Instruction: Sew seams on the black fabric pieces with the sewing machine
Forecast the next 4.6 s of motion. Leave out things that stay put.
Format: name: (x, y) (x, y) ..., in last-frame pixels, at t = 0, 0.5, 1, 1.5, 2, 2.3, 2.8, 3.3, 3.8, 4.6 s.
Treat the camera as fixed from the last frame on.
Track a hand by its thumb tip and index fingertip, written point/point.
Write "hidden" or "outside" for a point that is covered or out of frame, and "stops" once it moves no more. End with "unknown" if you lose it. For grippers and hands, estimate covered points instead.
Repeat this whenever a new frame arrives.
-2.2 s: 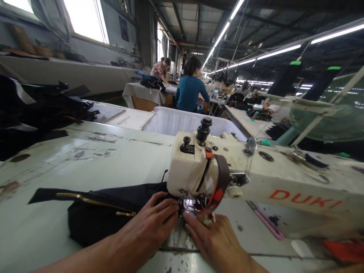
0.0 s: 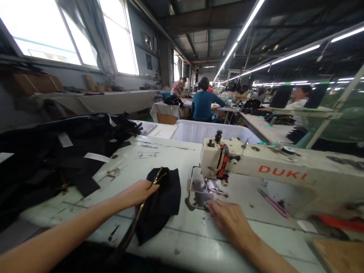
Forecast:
black fabric piece with gold zipper: (159, 201) (156, 209) (151, 224) (165, 232) (150, 231) (151, 258) (165, 241) (160, 230) (158, 210) (163, 230)
right hand: (211, 207)/(206, 207) (156, 257)/(173, 201) (180, 233)/(174, 237) (181, 242)/(169, 234) (164, 255)/(164, 235) (159, 243)/(167, 255) (183, 213)/(177, 236) (189, 197)/(184, 220) (164, 226)/(158, 235) (180, 226)/(176, 221)

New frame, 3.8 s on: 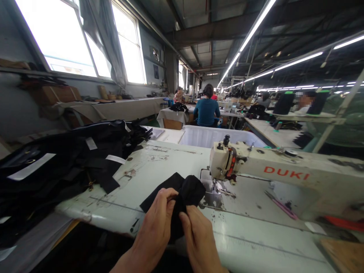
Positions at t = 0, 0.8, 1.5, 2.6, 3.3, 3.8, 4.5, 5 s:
black fabric piece with gold zipper: (178, 201) (183, 217) (179, 217) (171, 217) (172, 221) (171, 221) (152, 218) (188, 201)
left hand: (171, 200)/(176, 196) (183, 203)/(187, 203) (176, 205)/(178, 215) (173, 217)/(180, 217) (166, 217)/(166, 222) (165, 220)/(165, 225) (165, 194)/(162, 197) (217, 190)/(213, 190)
right hand: (184, 213)/(179, 222) (197, 214)/(193, 211) (197, 213)/(190, 223) (189, 215)/(186, 220) (192, 225)/(196, 204) (193, 224)/(190, 223) (171, 205)/(174, 212) (218, 205)/(219, 204)

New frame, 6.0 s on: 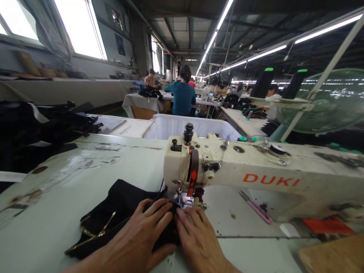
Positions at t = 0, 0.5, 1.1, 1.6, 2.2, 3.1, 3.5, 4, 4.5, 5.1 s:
black fabric piece with gold zipper: (128, 216) (135, 199) (131, 199) (136, 197) (141, 197) (143, 198) (144, 198) (141, 199) (140, 190) (140, 185)
left hand: (168, 241)/(175, 218) (172, 230)/(179, 209) (173, 229)/(180, 209) (171, 235)/(179, 205) (169, 217)/(174, 220) (171, 211)/(176, 209) (171, 215)/(179, 212) (178, 219)/(181, 215) (174, 215)/(177, 217) (175, 210)/(179, 208)
right hand: (179, 223)/(174, 215) (179, 218)/(175, 206) (180, 218)/(176, 207) (197, 208)/(189, 208) (190, 218)/(186, 211) (184, 222)/(185, 222) (187, 219)/(184, 219) (190, 220)/(186, 220) (194, 219)/(180, 209) (196, 210)/(193, 218)

